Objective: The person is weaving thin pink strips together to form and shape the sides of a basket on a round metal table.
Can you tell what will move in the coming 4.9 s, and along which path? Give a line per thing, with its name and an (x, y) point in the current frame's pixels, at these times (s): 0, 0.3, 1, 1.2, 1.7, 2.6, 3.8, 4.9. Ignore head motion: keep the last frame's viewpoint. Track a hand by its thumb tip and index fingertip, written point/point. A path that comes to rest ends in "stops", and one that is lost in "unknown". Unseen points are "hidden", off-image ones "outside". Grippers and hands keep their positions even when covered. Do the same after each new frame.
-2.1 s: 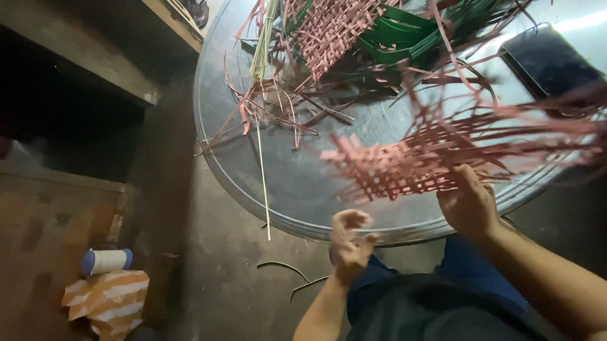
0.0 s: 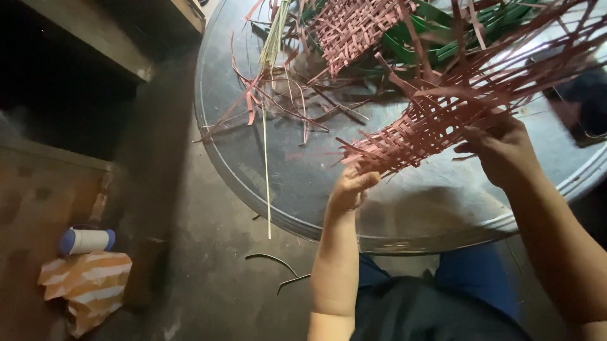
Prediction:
partly woven pink strip basket: (417, 135) (428, 133) (423, 129) (422, 126) (410, 134) (404, 131) (399, 132) (396, 132)
left hand: (376, 177)/(384, 155) (408, 173)/(412, 150) (428, 154)/(430, 143) (409, 151)/(413, 136) (395, 162)/(398, 142) (387, 161)/(389, 141) (393, 168)/(390, 147) (385, 163)/(385, 136)
right hand: (465, 132)/(465, 114) (468, 132)/(471, 113) (461, 121)/(451, 111) (453, 114)/(454, 90) (424, 141)/(450, 123) (410, 153)/(434, 143) (403, 158)/(451, 131) (421, 172)/(453, 114)

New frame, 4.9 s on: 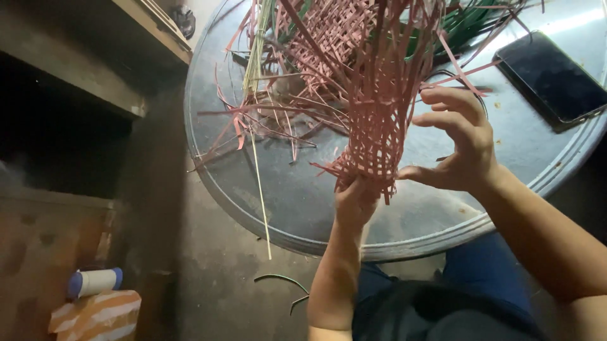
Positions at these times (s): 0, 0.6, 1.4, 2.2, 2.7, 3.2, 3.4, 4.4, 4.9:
partly woven pink strip basket: (374, 142) (376, 151) (371, 158) (367, 156) (367, 162) (366, 164) (367, 164) (372, 168) (374, 172)
left hand: (367, 172)/(363, 147) (356, 177)/(363, 149) (345, 163)/(364, 141) (369, 176)/(375, 140) (370, 183)/(381, 154) (369, 182)/(381, 160) (370, 184)/(380, 164) (388, 189)/(382, 161) (381, 191)/(386, 169)
right hand: (396, 179)/(416, 122) (383, 179)/(405, 126) (379, 182)/(388, 92) (374, 182)/(401, 118) (391, 184)/(385, 148) (380, 193)/(388, 155) (383, 193)/(389, 155) (386, 196)/(397, 161) (390, 208)/(392, 141)

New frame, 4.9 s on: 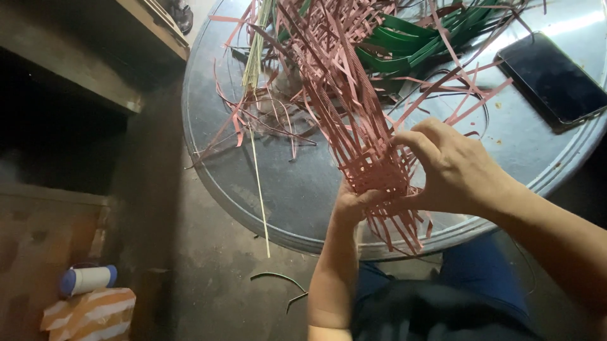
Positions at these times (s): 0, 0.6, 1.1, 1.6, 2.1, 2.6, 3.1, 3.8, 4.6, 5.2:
right hand: (392, 209)/(396, 141) (389, 203)/(408, 153) (385, 195)/(387, 160) (384, 194)/(388, 163) (390, 203)/(392, 138) (393, 200)/(398, 140) (394, 177)/(402, 148) (382, 179)/(375, 156) (410, 157)/(408, 132) (417, 141)/(414, 147)

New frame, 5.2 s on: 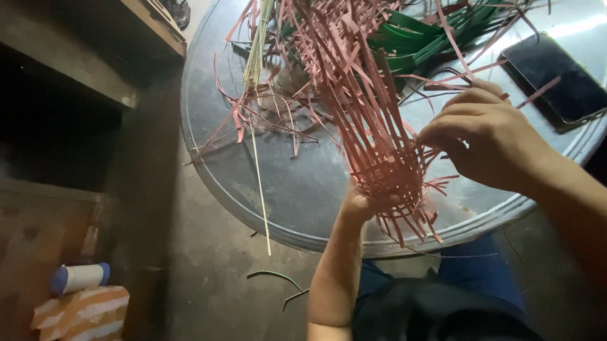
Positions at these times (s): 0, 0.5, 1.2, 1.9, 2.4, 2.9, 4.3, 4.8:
partly woven pink strip basket: (389, 172) (394, 180) (355, 122) (375, 159) (382, 170) (384, 170) (374, 171) (381, 175)
left hand: (398, 197)/(403, 165) (390, 198)/(408, 164) (371, 147)/(332, 103) (377, 168)/(370, 147) (386, 171)/(389, 158) (382, 174)/(387, 160) (395, 181)/(377, 169) (390, 185)/(392, 178)
right hand: (425, 138)/(421, 143) (430, 154)/(429, 160) (467, 195)/(477, 174) (440, 195)/(449, 179) (452, 174)/(453, 169) (473, 173)/(480, 175) (509, 110)/(493, 111) (508, 126)/(512, 99)

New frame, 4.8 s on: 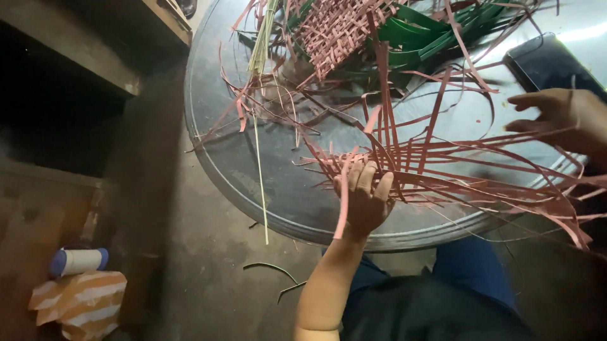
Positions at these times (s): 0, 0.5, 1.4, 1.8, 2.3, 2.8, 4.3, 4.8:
partly woven pink strip basket: (377, 172) (387, 178) (397, 185) (398, 184) (381, 162) (367, 164) (372, 162) (345, 155)
left hand: (386, 183)/(388, 176) (400, 189)/(405, 188) (414, 194)/(415, 192) (421, 208)/(413, 199) (383, 191)/(392, 174) (365, 194)/(376, 173) (382, 174)/(388, 161) (337, 174)/(322, 140)
right hand: (507, 129)/(513, 103) (546, 164)/(534, 151) (452, 194)/(434, 184) (460, 203)/(418, 192) (422, 199)/(406, 184) (418, 193)/(393, 187) (413, 180)/(423, 173) (466, 183)/(472, 162)

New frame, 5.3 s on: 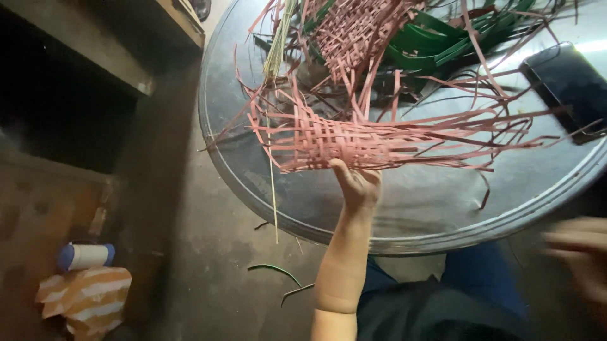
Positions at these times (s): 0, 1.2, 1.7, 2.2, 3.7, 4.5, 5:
partly woven pink strip basket: (343, 144) (386, 151) (379, 150) (378, 153) (384, 158) (380, 162) (401, 145)
left hand: (337, 162)/(345, 141) (377, 177)/(374, 160) (367, 170)/(372, 164) (371, 176)/(365, 153) (367, 181)/(373, 164) (371, 185)/(361, 153) (395, 185)/(400, 171)

